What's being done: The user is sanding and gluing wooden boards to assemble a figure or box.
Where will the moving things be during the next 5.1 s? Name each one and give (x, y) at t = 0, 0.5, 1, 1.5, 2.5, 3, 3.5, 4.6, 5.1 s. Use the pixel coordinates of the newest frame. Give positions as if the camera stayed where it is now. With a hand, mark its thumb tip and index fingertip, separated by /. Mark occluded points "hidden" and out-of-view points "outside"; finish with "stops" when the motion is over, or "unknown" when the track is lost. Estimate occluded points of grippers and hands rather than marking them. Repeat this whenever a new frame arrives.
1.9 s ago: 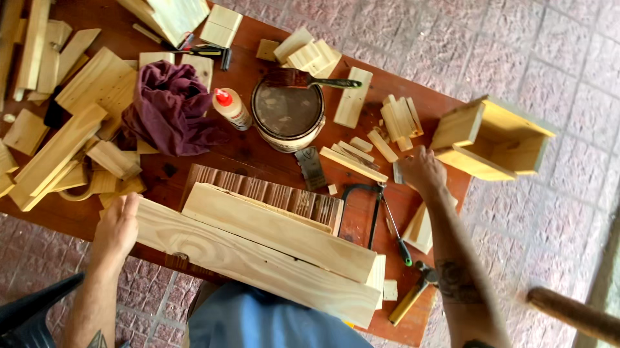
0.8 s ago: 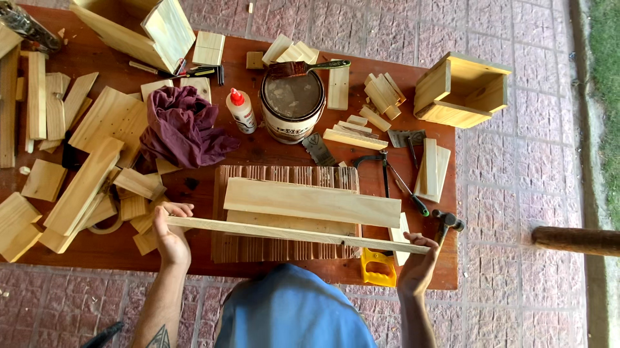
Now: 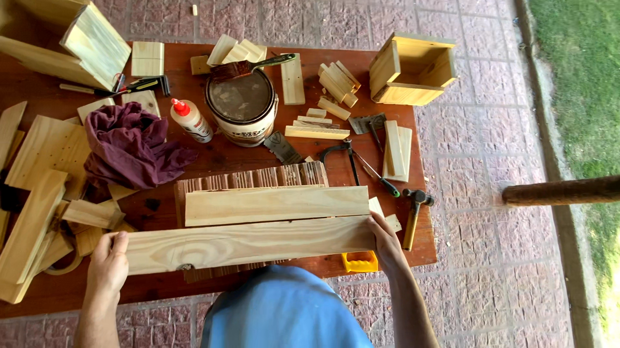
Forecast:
left hand: (122, 232)/(128, 240) (131, 224)/(133, 228) (184, 220)/(184, 214) (191, 221)/(190, 214) (150, 215)/(158, 205) (198, 208)/(190, 214) (184, 214)/(180, 213) outside/(25, 262) (300, 225)/(299, 198)
right hand: (369, 218)/(364, 213) (374, 209)/(372, 210) (379, 214)/(377, 208) (382, 214)/(379, 215) (376, 207)/(380, 213) (371, 207)/(376, 213) (362, 206)/(367, 212) (361, 202)/(366, 208) (362, 203)/(367, 206)

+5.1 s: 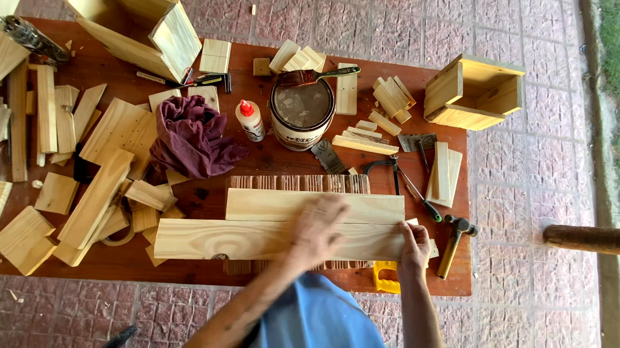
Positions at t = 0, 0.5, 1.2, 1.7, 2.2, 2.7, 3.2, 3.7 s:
long pine board with a knot: (279, 240) (280, 239) (279, 238) (289, 251) (299, 260) (286, 261) (287, 262) (295, 260)
left hand: (344, 237)/(346, 210) (260, 184)/(252, 153) (86, 203)/(77, 185) (345, 248)/(371, 229) (231, 268)/(225, 253) (221, 277)/(222, 255) (235, 278)/(233, 257) (208, 291)/(207, 277)
right hand: (404, 223)/(408, 227) (405, 222)/(408, 226) (402, 223)/(407, 227) (404, 252)/(403, 246) (407, 264)/(401, 254) (442, 250)/(434, 239) (369, 158)/(363, 157) (331, 154)/(335, 154)

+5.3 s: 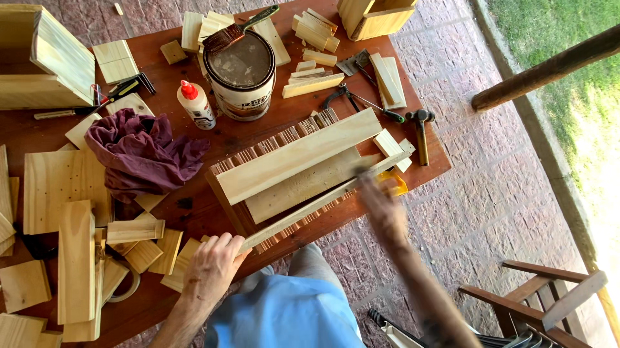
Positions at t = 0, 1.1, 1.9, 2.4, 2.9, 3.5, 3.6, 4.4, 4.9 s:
dark piece of sandpaper: (363, 174) (407, 146) (406, 145) (315, 190) (289, 209) (205, 238) (203, 242) (303, 193) (328, 188)
left hand: (248, 255)/(238, 249) (247, 256)/(238, 249) (224, 271)/(217, 257) (227, 270)/(219, 256) (227, 264)/(225, 247) (225, 268)/(223, 244) (226, 266)/(224, 246) (224, 266)/(221, 250) (220, 272)/(217, 255)
right hand: (364, 194)/(360, 177) (413, 159)/(406, 147) (390, 175)/(394, 157) (340, 210)/(318, 198) (311, 242)/(281, 218) (231, 273)/(204, 263) (251, 264)/(217, 256) (326, 215)/(306, 200) (354, 214)/(333, 193)

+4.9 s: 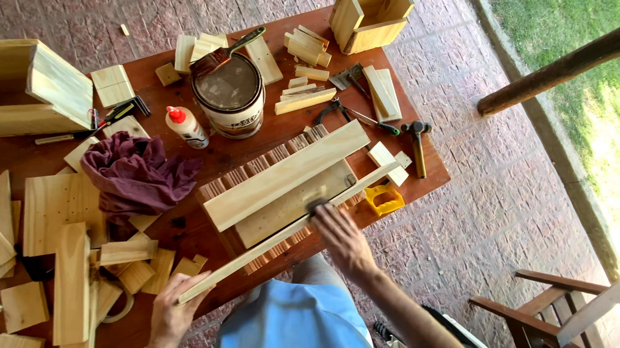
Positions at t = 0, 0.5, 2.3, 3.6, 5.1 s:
long pine board with a knot: (293, 230) (285, 236) (299, 226) (303, 221) (295, 228)
dark piece of sandpaper: (317, 205) (457, 120) (316, 214) (138, 303) (325, 197)
left hand: (210, 290)/(207, 272) (209, 289)/(206, 273) (216, 287)/(211, 272) (221, 284)/(216, 270) (215, 290)/(211, 274)
right hand: (344, 230)/(321, 210) (381, 180)/(369, 172) (361, 195)/(346, 186) (265, 278)/(229, 260) (348, 213)/(330, 193)

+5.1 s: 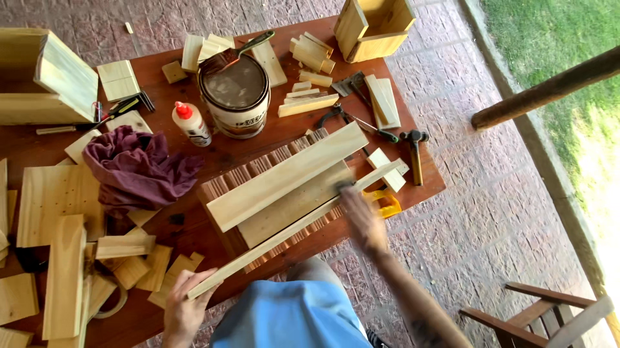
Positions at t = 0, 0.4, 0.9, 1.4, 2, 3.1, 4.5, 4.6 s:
long pine board with a knot: (298, 226) (288, 231) (290, 235) (295, 217) (299, 203) (304, 243) (298, 217) (298, 217)
dark piece of sandpaper: (345, 187) (416, 166) (422, 168) stops
left hand: (218, 285)/(214, 269) (217, 286)/(214, 275) (175, 275)/(190, 285) (191, 260)/(187, 268) (187, 273)/(194, 262) outside (197, 198)/(190, 193) (206, 163)/(190, 156)
right hand: (352, 212)/(335, 192) (410, 184)/(411, 162) (394, 163)/(394, 176) (394, 154)/(388, 164) (396, 159)/(389, 146) (420, 159)/(395, 167) (375, 123)/(370, 121) (369, 124)/(363, 120)

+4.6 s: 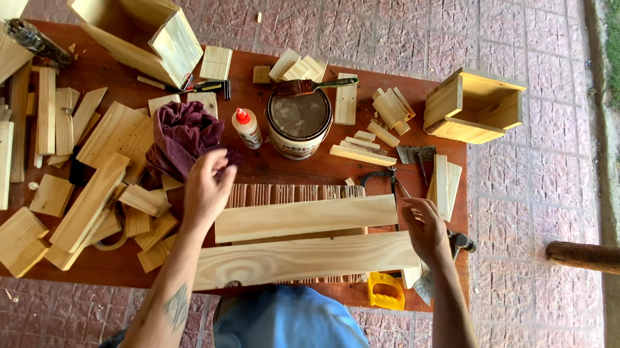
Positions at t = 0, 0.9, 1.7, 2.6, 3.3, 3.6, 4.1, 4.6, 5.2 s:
shorter plain pine board: (306, 217) (306, 217) (290, 196) (341, 251) (337, 249) (338, 252) (340, 247) stops
white glue bottle with red cap: (247, 129) (357, 240) (471, 347) outside outside outside outside outside outside
left hand: (231, 167)/(223, 154) (340, 278)/(342, 217) (298, 190)/(293, 184) (335, 225)/(341, 245) (331, 223)/(339, 239) (334, 224)/(341, 243) (335, 221)/(344, 238) stops
right hand: (405, 208)/(402, 200) (405, 232)/(361, 210) outside/(491, 300) outside/(494, 334) outside outside outside outside outside

